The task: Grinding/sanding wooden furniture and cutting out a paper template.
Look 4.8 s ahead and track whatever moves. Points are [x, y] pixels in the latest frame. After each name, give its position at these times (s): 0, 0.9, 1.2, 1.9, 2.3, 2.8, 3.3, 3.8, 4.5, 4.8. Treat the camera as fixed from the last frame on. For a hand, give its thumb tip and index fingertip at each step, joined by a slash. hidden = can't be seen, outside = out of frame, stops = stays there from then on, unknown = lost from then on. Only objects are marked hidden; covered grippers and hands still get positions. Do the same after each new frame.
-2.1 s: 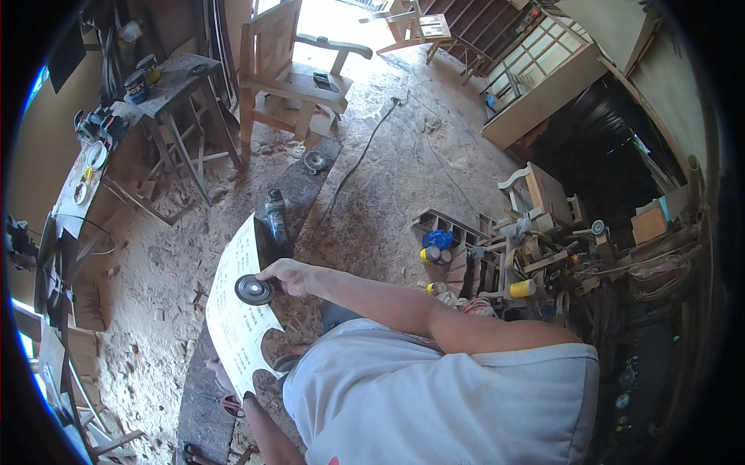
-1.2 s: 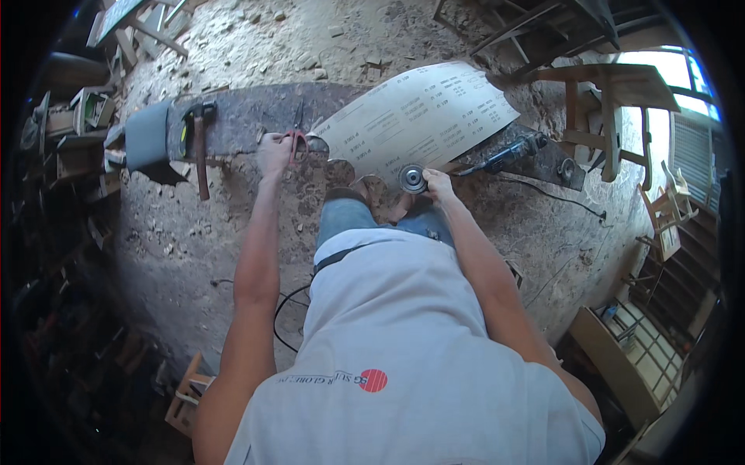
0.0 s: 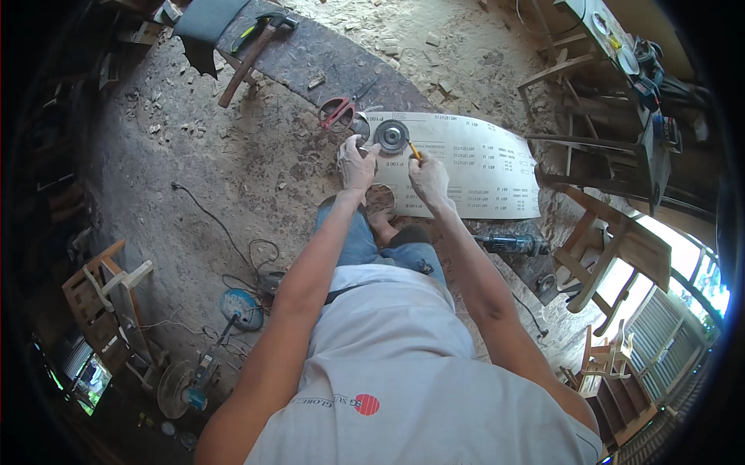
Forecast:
black round backing disc: [391, 136] [393, 121] [392, 121] [395, 120] [394, 119] [394, 118] [394, 118] [396, 118] [398, 123] [400, 123]
yellow pencil: [414, 151] [405, 136] [406, 136] [415, 132] [442, 117] [381, 104] [414, 109] [418, 128] [395, 153] [401, 150]
left hand: [381, 145]/[365, 136] [385, 134]/[373, 122] [385, 133]/[372, 123] [390, 134]/[388, 116] [408, 140]/[397, 119] [417, 145]/[410, 117] [410, 145]/[401, 119] [397, 130]/[397, 123] [395, 127]/[395, 114] [394, 126]/[394, 114]
right hand: [405, 163]/[409, 159] [398, 143]/[414, 115] [400, 144]/[415, 116] [409, 138]/[417, 124] [433, 111]/[424, 119] [381, 107]/[385, 112] [407, 107]/[406, 103] [414, 128]/[413, 121] [390, 148]/[388, 138] [374, 140]/[373, 129]

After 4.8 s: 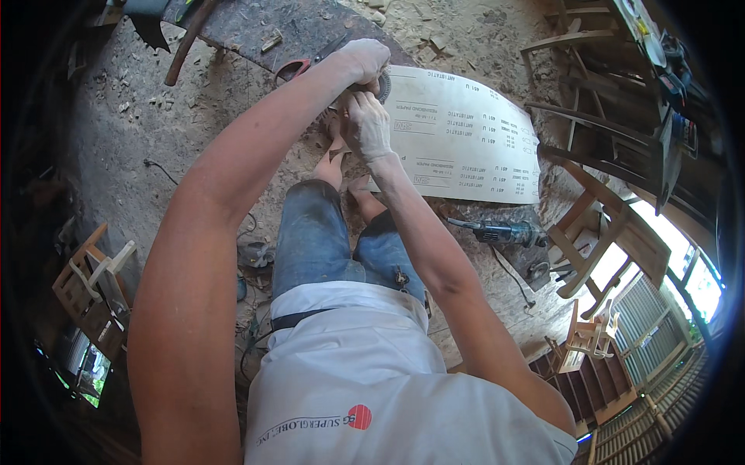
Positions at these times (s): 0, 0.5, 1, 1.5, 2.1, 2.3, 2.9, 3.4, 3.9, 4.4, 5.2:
black round backing disc: [377, 87] [371, 89] [370, 84] [365, 80] [369, 86] [344, 64] [276, 39] stops
large printed sandpaper sheet: [454, 135] [454, 135] [454, 135] [454, 135] [454, 135] [454, 135] [454, 135] [444, 134] [445, 132] [458, 137] [403, 100]
yellow pencil: [377, 120] [391, 114] [394, 84] [407, 103] [419, 124] [411, 126] [406, 101] [302, 34] stops
red-handled scissors: [299, 67] [299, 67] [299, 67] [299, 67] [299, 67] [299, 67] [299, 67] [299, 67] [295, 71] [428, 218] [422, 325]
left hand: [370, 91]/[370, 76] [371, 92]/[369, 77] [372, 92]/[377, 59] [364, 90]/[370, 60] [378, 101]/[376, 65] [355, 74]/[352, 43] [333, 97]/[338, 77] [360, 160]/[371, 122] [355, 155]/[371, 123] [361, 92]/[366, 52] [291, 50]/[313, 33]
right hand: [344, 109]/[343, 95] [385, 106]/[386, 99] [387, 83]/[384, 80] [368, 87]/[370, 85] [406, 123]/[405, 132] [402, 122]/[400, 129] [393, 104]/[396, 116] [287, 44]/[307, 55] [306, 80]/[327, 73] [404, 193]/[395, 168] [422, 273]/[407, 279]

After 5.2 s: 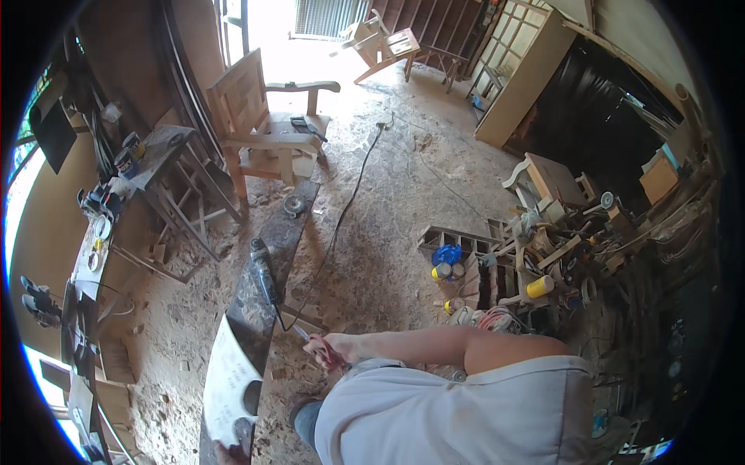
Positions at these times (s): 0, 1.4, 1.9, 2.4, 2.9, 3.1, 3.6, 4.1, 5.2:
large printed sandpaper sheet: [229, 389] [238, 385] [238, 386] [242, 385] [243, 386] [244, 384] [243, 384] [244, 384] [251, 380]
red-handled scissors: [319, 346] [308, 402] [308, 400] [314, 402] [313, 397] [312, 396] [310, 395] [314, 394] [303, 391]
left hand: [226, 452]/[218, 442] [287, 388]/[290, 387] [291, 387]/[293, 384] [284, 389]/[283, 386] [288, 386]/[288, 383] [290, 386]/[291, 383] [290, 387]/[291, 383] [290, 390]/[290, 386] [297, 401]/[298, 396]
right hand: [305, 347]/[317, 353] [306, 401]/[311, 400] [308, 398]/[314, 401] [315, 404]/[318, 403] [315, 397]/[322, 398] [313, 396]/[319, 397] [313, 396]/[318, 398] [314, 398]/[320, 399] [312, 394]/[317, 393]

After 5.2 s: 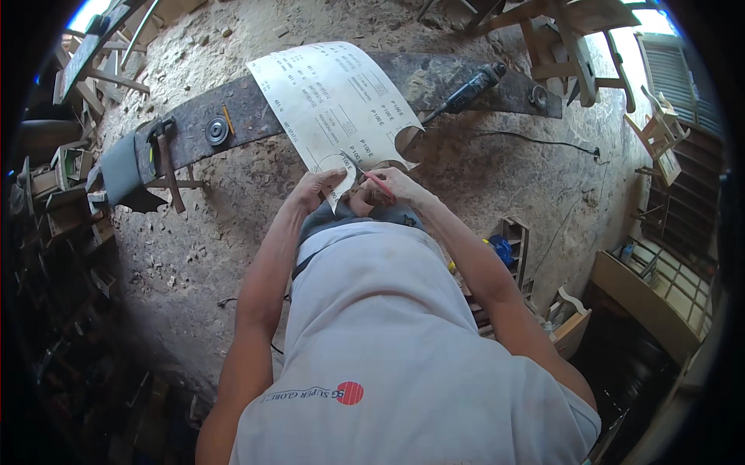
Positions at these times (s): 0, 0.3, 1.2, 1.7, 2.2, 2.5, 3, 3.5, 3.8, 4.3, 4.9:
large printed sandpaper sheet: [338, 107] [329, 104] [330, 105] [324, 105] [315, 106] [310, 111] [309, 114] [306, 109] stops
red-handled scissors: [372, 179] [362, 182] [362, 174] [357, 174] [345, 175] [336, 184] [332, 178] [331, 181] [332, 179] [322, 178] [314, 183]
left hand: [343, 171]/[346, 168] [336, 178]/[340, 171] [329, 174]/[339, 174] [330, 182]/[339, 179] [304, 210]/[320, 195] [302, 205]/[310, 192] [299, 193]/[298, 189] [301, 199]/[299, 195] [303, 201]/[302, 197] [302, 204]/[301, 199] [298, 207]/[298, 201]
right hand: [364, 186]/[364, 188] [356, 191]/[358, 192] [362, 184]/[363, 188] [356, 184]/[357, 187] [344, 187]/[348, 192] [331, 194]/[333, 196] [330, 187]/[332, 190] [329, 190]/[330, 190] [330, 189]/[330, 187] [325, 186]/[323, 185] [315, 190]/[313, 190]

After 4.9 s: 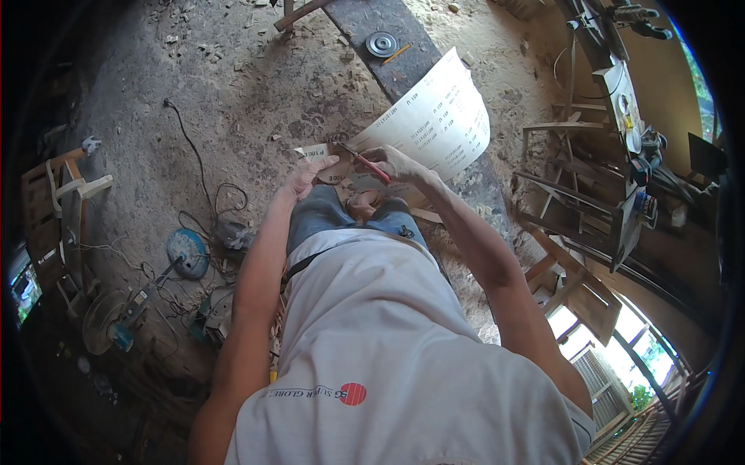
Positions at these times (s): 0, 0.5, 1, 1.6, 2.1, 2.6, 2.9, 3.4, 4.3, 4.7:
large printed sandpaper sheet: [431, 124] [430, 125] [451, 126] stops
red-handled scissors: [367, 164] [365, 162] [359, 173] [382, 200] [400, 275] [401, 298] [402, 293] [414, 272] [448, 168] [458, 192]
round sandpaper piece: [326, 163] [321, 158] [316, 147] [364, 153] [405, 237] [421, 272] [430, 269] [437, 237] [454, 128] [453, 182]
left hand: [335, 157]/[338, 152] [330, 147]/[333, 148] [324, 140]/[328, 139] [383, 152]/[379, 154] [420, 243]/[413, 238] [432, 281]/[425, 275] [438, 280]/[431, 275] [445, 250]/[440, 243] [469, 129]/[460, 126] [462, 182]/[461, 172]
right hand: [363, 170]/[357, 165] [357, 168]/[355, 168] [355, 174]/[348, 177] [373, 199]/[372, 198] [395, 282]/[393, 278] [403, 302]/[401, 295] [404, 296]/[404, 286] [419, 275]/[419, 264] [447, 173]/[451, 178] [461, 209]/[462, 203]

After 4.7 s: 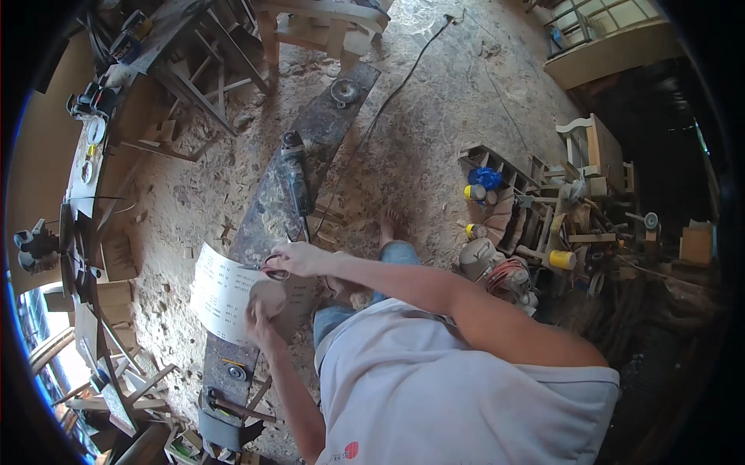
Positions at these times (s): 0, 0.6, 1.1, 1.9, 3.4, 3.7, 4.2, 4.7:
round sandpaper piece: [268, 299] [468, 187] [466, 182] [463, 111] [411, 150] [352, 303] [296, 332] [260, 330]
worn dusty sanding disc: [345, 91] [343, 93] [323, 81] [450, 112] [344, 86] stops
left hand: [261, 300]/[257, 293] [356, 103]/[333, 79] [313, 68]/[323, 74] [442, 94]/[452, 106] [408, 153]/[406, 157] [351, 300]/[348, 298] [297, 339]/[295, 333] [257, 342]/[259, 325]
right hand: [282, 267]/[278, 259] [472, 182]/[470, 179] [470, 177]/[470, 175] [471, 108]/[473, 106] [435, 148]/[423, 145] [391, 208]/[378, 205] [286, 269]/[280, 260] [283, 278]/[287, 276]

